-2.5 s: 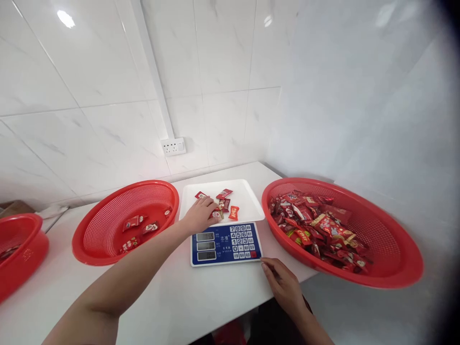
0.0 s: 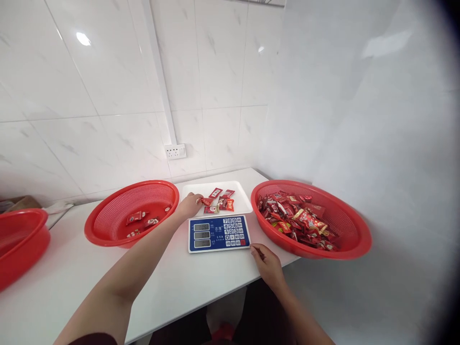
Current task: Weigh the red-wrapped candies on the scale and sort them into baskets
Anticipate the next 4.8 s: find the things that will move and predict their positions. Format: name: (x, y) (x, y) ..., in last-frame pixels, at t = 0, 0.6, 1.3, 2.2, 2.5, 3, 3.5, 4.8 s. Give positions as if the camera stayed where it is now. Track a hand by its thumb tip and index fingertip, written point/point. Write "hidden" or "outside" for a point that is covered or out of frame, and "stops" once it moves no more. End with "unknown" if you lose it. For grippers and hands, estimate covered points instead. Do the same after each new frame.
small bright orange-red candy: (230, 204) (230, 204) (230, 204) (230, 204) (230, 204) (222, 204) (223, 199) hidden
left hand: (204, 202)/(202, 197) (208, 208)/(208, 204) (207, 209)/(208, 204) (222, 206)/(223, 197) (230, 202)/(234, 195) (221, 208)/(226, 194) unknown
right hand: (251, 248)/(248, 248) (251, 247)/(248, 247) (251, 247)/(248, 247) (250, 245)/(249, 246) (251, 242)/(252, 244) (251, 241)/(252, 243) (224, 202)/(220, 193) (210, 199)/(210, 196)

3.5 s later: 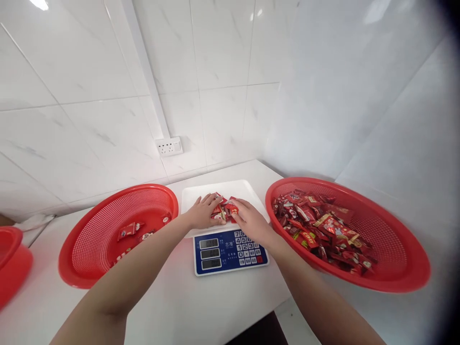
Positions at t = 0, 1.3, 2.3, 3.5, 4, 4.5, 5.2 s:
red perforated plastic basket: (119, 233) (119, 233) (119, 233) hidden hidden outside (4, 297)
red perforated plastic basket: (11, 261) (11, 261) (11, 261) (11, 261) (11, 261) (11, 261) (114, 232)
red candy with white characters: hidden (246, 200) (248, 200) (236, 202) stops
right hand: (235, 213)/(228, 201) (217, 209)/(216, 202) (261, 246)/(253, 235) (264, 264)/(256, 259) (260, 265)/(252, 261) (256, 269)/(248, 264) (259, 271)/(252, 266)

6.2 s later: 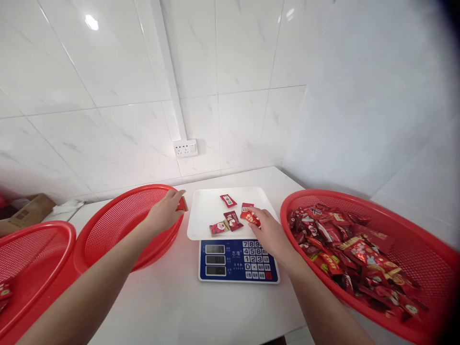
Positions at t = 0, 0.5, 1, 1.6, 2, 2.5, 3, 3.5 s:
small bright orange-red candy: (251, 218) (243, 221) (235, 223) (261, 231) (262, 232) (268, 235) (269, 237) (208, 235)
red candy with white label: (229, 200) (229, 200) (229, 200) (229, 200) (229, 200) (243, 199) hidden hidden
red candy with gold print: (181, 203) (157, 215) stops
pink-red candy with green end: (218, 228) (223, 227) (190, 230) (156, 233) (135, 235) stops
dark red candy with white picture: (233, 220) (232, 220) (226, 218) (159, 224) (159, 230) (159, 237) stops
red candy with white characters: (247, 208) (247, 208) (247, 208) (247, 208) (247, 208) (247, 208) (248, 209) (182, 233)
left hand: (185, 208)/(187, 194) (224, 230)/(223, 228) (223, 213)/(225, 219) (168, 209)/(160, 213) (216, 205)/(229, 200) (245, 207)/(242, 201) (251, 216)/(248, 208) (192, 233)/(189, 229)
right hand: (252, 221)/(247, 208) (233, 226)/(230, 215) (227, 225)/(227, 217) (249, 228)/(246, 220) (254, 229)/(246, 220) (260, 231)/(251, 224) (261, 232)/(254, 221) (194, 239)/(191, 227)

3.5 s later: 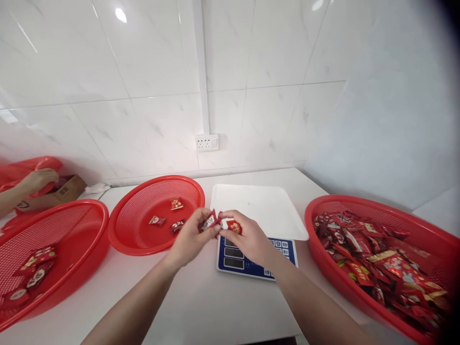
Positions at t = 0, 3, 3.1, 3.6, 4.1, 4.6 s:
small bright orange-red candy: (234, 226) (170, 210) stops
red candy with white characters: (209, 221) (173, 219) stops
right hand: (221, 229)/(218, 217) (377, 263)/(376, 242) (371, 266)/(372, 240) (378, 268)/(386, 246) unknown

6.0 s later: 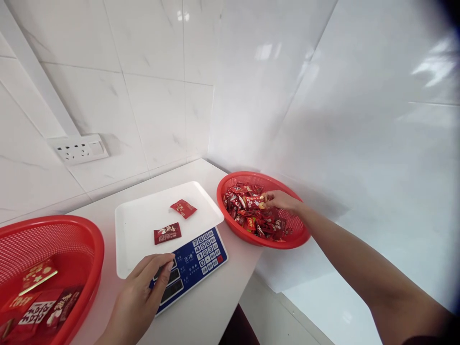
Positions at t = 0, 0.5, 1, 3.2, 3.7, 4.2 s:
red and yellow candy: (259, 201) (260, 189) (271, 178) (271, 210) stops
left hand: (168, 267)/(172, 261) (163, 278)/(167, 269) (159, 284)/(164, 276) unknown
right hand: (263, 206)/(266, 205) (264, 191)/(271, 196) (270, 178)/(271, 183) (253, 189)/(253, 186) (169, 195)/(168, 190) (168, 192)/(170, 181)

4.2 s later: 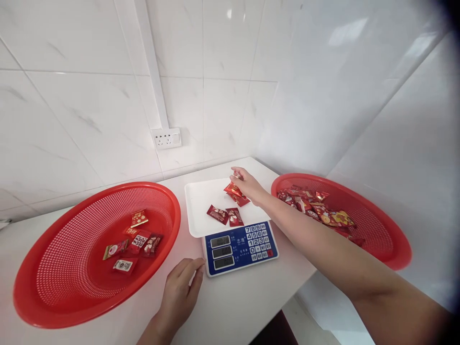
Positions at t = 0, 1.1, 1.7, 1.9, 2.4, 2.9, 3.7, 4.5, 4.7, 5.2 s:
bright red candy with yellow lettering: (233, 190) (222, 193) stops
small dark red candy: (237, 175) (226, 205) stops
long red candy with pale lettering: hidden hidden hidden hidden hidden (339, 206) hidden (250, 205) (248, 214) (248, 214)
right hand: (231, 177)/(231, 169) (227, 191)/(222, 180) (256, 186)/(253, 177) (299, 211)/(296, 210) (336, 243)/(327, 228) (332, 218)/(335, 202) (234, 205)/(223, 199) (251, 214)/(249, 200) (264, 220)/(257, 209) (268, 269)/(267, 278)

